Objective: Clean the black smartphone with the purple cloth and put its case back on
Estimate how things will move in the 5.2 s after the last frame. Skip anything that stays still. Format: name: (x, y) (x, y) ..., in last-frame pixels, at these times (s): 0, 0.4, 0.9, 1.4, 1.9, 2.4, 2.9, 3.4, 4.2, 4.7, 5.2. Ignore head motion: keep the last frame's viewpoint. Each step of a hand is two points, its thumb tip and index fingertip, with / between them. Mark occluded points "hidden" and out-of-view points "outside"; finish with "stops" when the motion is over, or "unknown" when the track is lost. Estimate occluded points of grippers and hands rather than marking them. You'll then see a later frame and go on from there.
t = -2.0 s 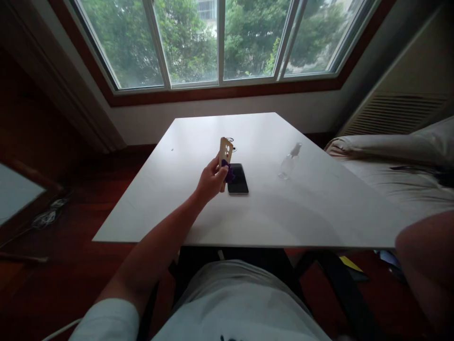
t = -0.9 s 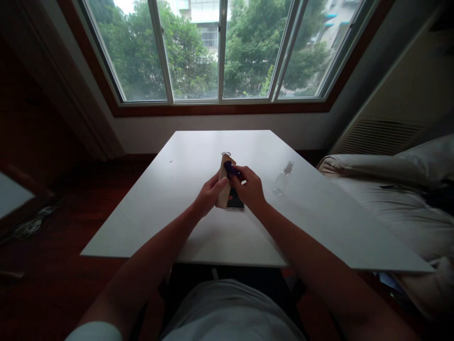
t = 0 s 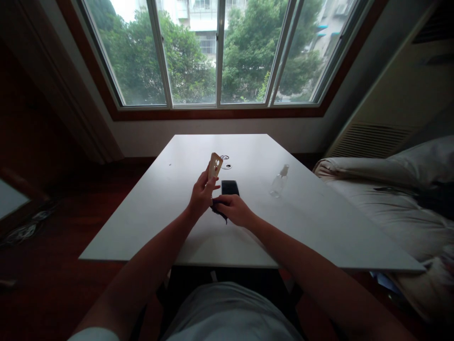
gold phone case: (214, 174) (208, 174) (203, 192) stops
purple cloth: (219, 208) (234, 183) (248, 185) (247, 190) (246, 191) (239, 192) (240, 184) (236, 184) (223, 188) (235, 178) (215, 197)
black smartphone: (231, 193) (231, 193) (231, 193) (231, 193) (231, 193) (232, 192) (228, 180) (223, 186) (218, 187) (227, 199) (220, 187)
left hand: (215, 177)/(215, 165) (213, 177)/(209, 167) (199, 183)/(194, 172) (218, 197)/(211, 186) (235, 207)/(228, 195) (234, 207)/(231, 191) (229, 185)/(225, 175) (225, 184)/(225, 184) (211, 176)/(225, 180) (225, 180)/(240, 193) (204, 173)/(227, 181)
right hand: (215, 206)/(210, 207) (239, 181)/(234, 181) (250, 178)/(249, 180) (246, 181)/(247, 183) (244, 183)/(243, 186) (234, 193)/(238, 191) (233, 185)/(240, 183) (235, 181)/(237, 181) (228, 190)/(223, 186) (239, 180)/(235, 173) (218, 202)/(210, 200)

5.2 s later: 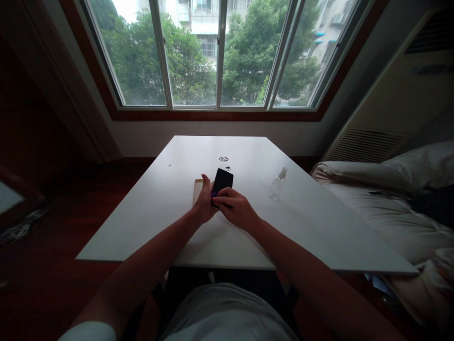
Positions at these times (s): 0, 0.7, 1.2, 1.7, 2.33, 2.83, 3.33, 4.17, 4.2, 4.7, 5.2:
purple cloth: (216, 198) (241, 183) (224, 193) (218, 204) (239, 184) (232, 187) (223, 198) (232, 190) (231, 192) (230, 196) (226, 201)
black smartphone: (221, 189) (229, 196) (220, 193) (216, 191) (231, 203) (230, 206) (224, 199) (223, 198) (223, 197) (220, 194) (220, 194)
left hand: (205, 174)/(228, 183) (216, 177)/(235, 189) (208, 176)/(225, 185) (203, 177)/(218, 186) (222, 183)/(237, 198) (222, 184)/(233, 200) (213, 179)/(227, 197) (209, 178)/(229, 193) (208, 178)/(229, 192) (206, 177)/(224, 187) (207, 178)/(224, 188)
right hand: (218, 203)/(211, 201) (239, 183)/(236, 180) (227, 195)/(222, 192) (222, 208)/(216, 207) (239, 184)/(237, 182) (233, 188)/(230, 187) (226, 200)/(220, 198) (233, 192)/(230, 190) (232, 193)/(228, 191) (229, 193)/(228, 193) (226, 194)/(224, 194)

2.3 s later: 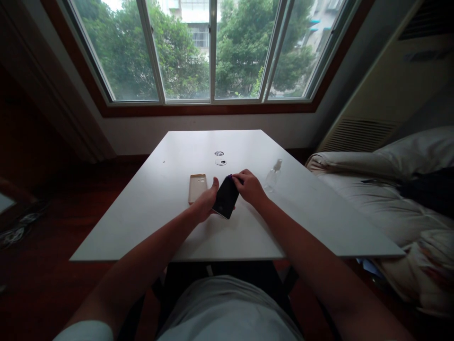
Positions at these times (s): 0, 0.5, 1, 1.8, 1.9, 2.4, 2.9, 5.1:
purple cloth: (233, 178) (227, 181) (217, 192) (226, 184) (225, 186) (225, 190) (221, 195) (209, 207)
black smartphone: (226, 197) (224, 200) (219, 194) (218, 192) (217, 192) (214, 189) (215, 189) (213, 185)
left hand: (216, 178)/(231, 192) (216, 178)/(228, 194) (207, 174)/(221, 191) (203, 172)/(224, 187) (202, 172)/(223, 186) (200, 172)/(218, 182) (201, 172)/(218, 182) (196, 172)/(218, 181)
right hand: (234, 178)/(231, 176) (228, 182)/(225, 181) (221, 195)/(215, 193) (227, 186)/(224, 184) (226, 187)/(223, 186) (223, 187)/(223, 187) (220, 188)/(219, 189) (212, 205)/(206, 201)

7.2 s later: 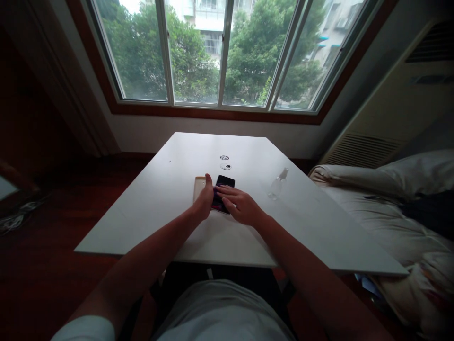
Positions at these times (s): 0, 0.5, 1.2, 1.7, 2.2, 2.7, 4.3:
purple cloth: (217, 195) (221, 202) (226, 183) (220, 193) (221, 201) (225, 186) (222, 196)
right hand: (225, 201)/(215, 193) (229, 203)/(219, 205) (228, 191)/(223, 181) (222, 204)/(214, 189) (226, 208)/(217, 208) (230, 193)/(223, 184) (228, 200)/(220, 197)

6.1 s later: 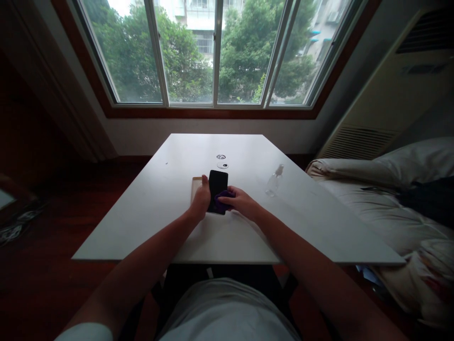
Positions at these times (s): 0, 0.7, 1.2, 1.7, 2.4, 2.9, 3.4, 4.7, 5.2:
purple cloth: (223, 200) (235, 186) (239, 181) (221, 190) (228, 187) (219, 197) (215, 207) (227, 195) (229, 191)
black smartphone: (218, 192) (218, 190) (219, 192) (216, 191) (222, 194) (217, 190) (222, 192) (226, 199) (232, 197)
left hand: (205, 175)/(218, 183) (202, 173)/(219, 183) (206, 174)/(221, 186) (203, 173)/(216, 182) (213, 174)/(223, 185) (199, 172)/(221, 184) (213, 175)/(224, 188) (220, 180)/(219, 182) (232, 192)/(227, 181)
right hand: (219, 198)/(221, 194) (238, 178)/(234, 186) (237, 179)/(237, 178) (224, 190)/(217, 187) (229, 188)/(225, 186) (222, 199)/(217, 196) (219, 207)/(213, 204) (232, 180)/(236, 190) (235, 178)/(236, 190)

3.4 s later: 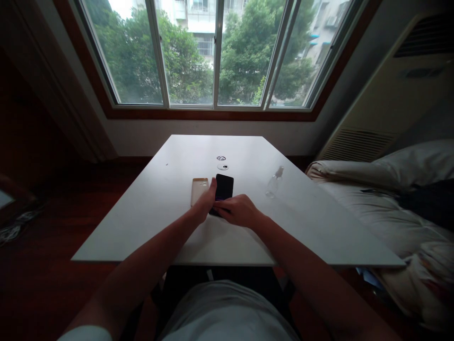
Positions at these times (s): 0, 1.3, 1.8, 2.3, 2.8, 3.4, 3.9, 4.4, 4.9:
purple cloth: (216, 208) (227, 196) (230, 193) (223, 187) (220, 185) (228, 204) (222, 186) (221, 194) (214, 186)
black smartphone: (223, 193) (227, 201) (233, 198) (227, 202) (229, 202) (241, 193) (230, 201) (240, 192) (238, 194)
left hand: (214, 177)/(225, 190) (221, 181)/(220, 184) (233, 194)/(227, 183) (227, 187)/(226, 198) (224, 183)/(224, 198) (234, 193)/(240, 209) (227, 186)/(230, 185) (221, 182)/(228, 186) (218, 178)/(220, 180)
right hand: (219, 209)/(214, 206) (233, 181)/(237, 192) (235, 180)/(237, 192) (234, 181)/(234, 194) (237, 179)/(233, 192) (252, 172)/(243, 179) (238, 179)/(233, 189) (253, 172)/(249, 184) (252, 173)/(246, 184)

